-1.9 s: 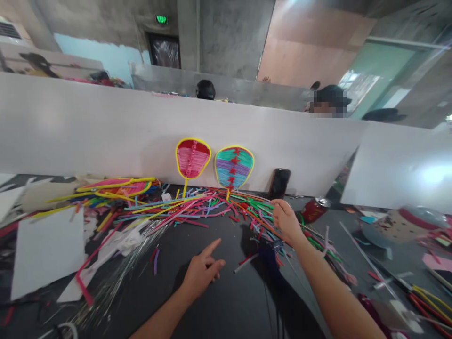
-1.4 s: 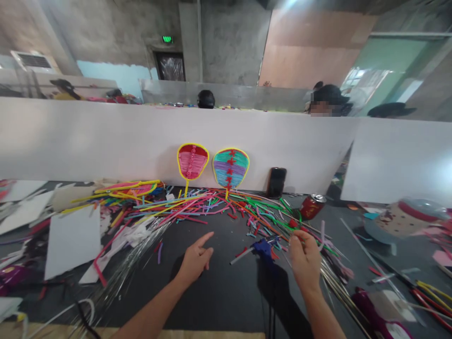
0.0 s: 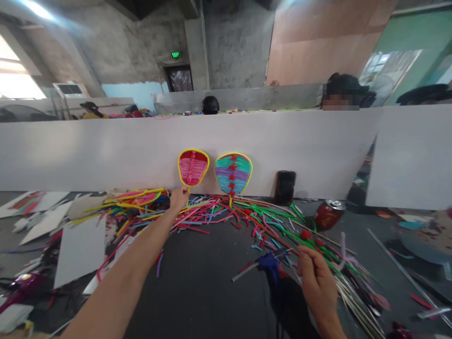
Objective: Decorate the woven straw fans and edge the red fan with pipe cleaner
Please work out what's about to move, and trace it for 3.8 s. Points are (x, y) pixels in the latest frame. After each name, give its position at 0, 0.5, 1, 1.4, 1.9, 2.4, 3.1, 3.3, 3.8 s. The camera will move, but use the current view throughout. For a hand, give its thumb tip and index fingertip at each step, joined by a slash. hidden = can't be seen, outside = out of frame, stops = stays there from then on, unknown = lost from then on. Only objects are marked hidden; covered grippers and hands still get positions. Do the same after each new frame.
red and pink woven fan with yellow rim: (193, 168) (174, 157) (182, 159) (182, 161) (196, 165) (186, 143) (196, 165) stops
left hand: (190, 189)/(188, 188) (190, 181)/(189, 180) (193, 181)/(192, 179) (192, 185)/(190, 185) (196, 188)/(194, 186) (191, 175)/(191, 175) (198, 189)/(196, 190) (199, 188)/(197, 189) (215, 190)/(211, 186)
right hand: (303, 254)/(297, 249) (294, 255)/(290, 250) (292, 256)/(288, 251) (292, 256)/(287, 252) stops

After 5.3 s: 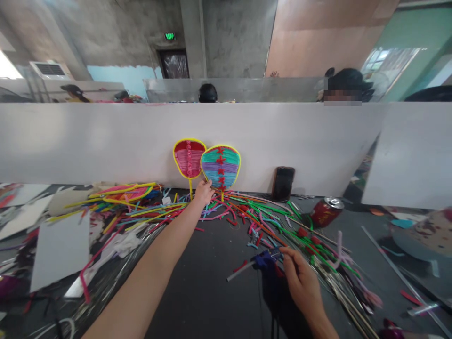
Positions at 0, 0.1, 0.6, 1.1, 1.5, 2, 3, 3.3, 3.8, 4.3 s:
left hand: (212, 176)/(213, 175) (212, 176)/(213, 175) (212, 192)/(212, 187) (224, 261)/(225, 246) (212, 252)/(215, 251) (213, 252)/(216, 255) (214, 254)/(218, 259) stops
right hand: (286, 255)/(279, 251) (286, 255)/(279, 251) (289, 255)/(284, 250) (310, 254)/(305, 248) (254, 202)/(257, 199) (236, 167)/(237, 168) (243, 168)/(244, 166) (242, 169)/(244, 168) (238, 172)/(241, 174) (235, 174)/(239, 175)

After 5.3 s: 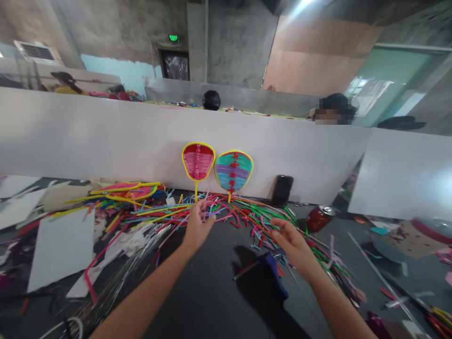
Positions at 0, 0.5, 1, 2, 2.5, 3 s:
left hand: (212, 216)/(205, 202) (224, 191)/(218, 185) (230, 187)/(227, 185) (235, 196)/(236, 194) (231, 191)/(231, 190) unknown
right hand: (273, 230)/(271, 223) (291, 252)/(286, 247) (292, 259)/(285, 254) (278, 261)/(272, 258) stops

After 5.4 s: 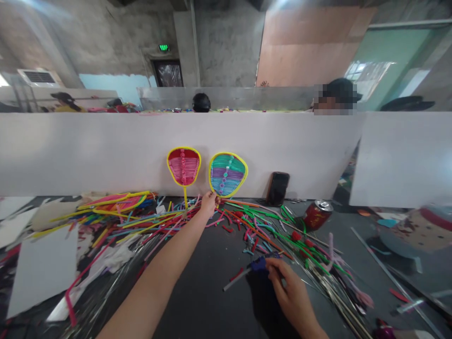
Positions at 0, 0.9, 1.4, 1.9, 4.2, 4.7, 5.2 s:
teal and purple woven fan with yellow rim: (227, 175) (232, 233) (218, 262) (210, 237) (343, 182) hidden hidden
left hand: (217, 189)/(218, 188) (204, 230)/(206, 215) (205, 225)/(208, 213) (188, 213)/(191, 201) unknown
right hand: (270, 269)/(265, 263) (253, 232)/(253, 217) (241, 245)/(236, 233) (243, 267)/(235, 260) (339, 189)/(339, 190) unknown

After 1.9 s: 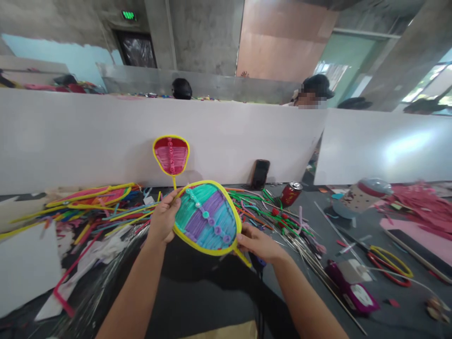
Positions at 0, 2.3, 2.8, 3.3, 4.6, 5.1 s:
teal and purple woven fan with yellow rim: (207, 218) (309, 167) hidden hidden hidden hidden
right hand: (238, 236)/(229, 234) (306, 173)/(306, 174) unknown

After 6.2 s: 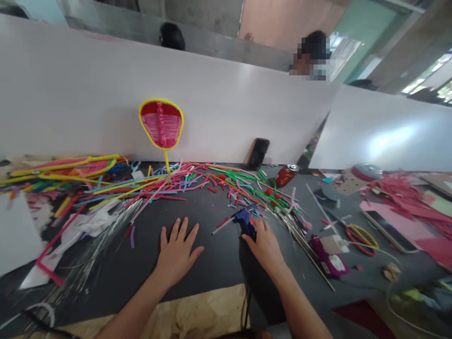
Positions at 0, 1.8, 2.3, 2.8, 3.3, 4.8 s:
blue hot glue gun: (244, 219) hidden (267, 235) stops
left hand: (199, 244)/(198, 226) (154, 314)/(162, 314) (175, 266)/(186, 250) (208, 254)/(216, 243) (210, 257)/(220, 240) (188, 192)/(177, 171)

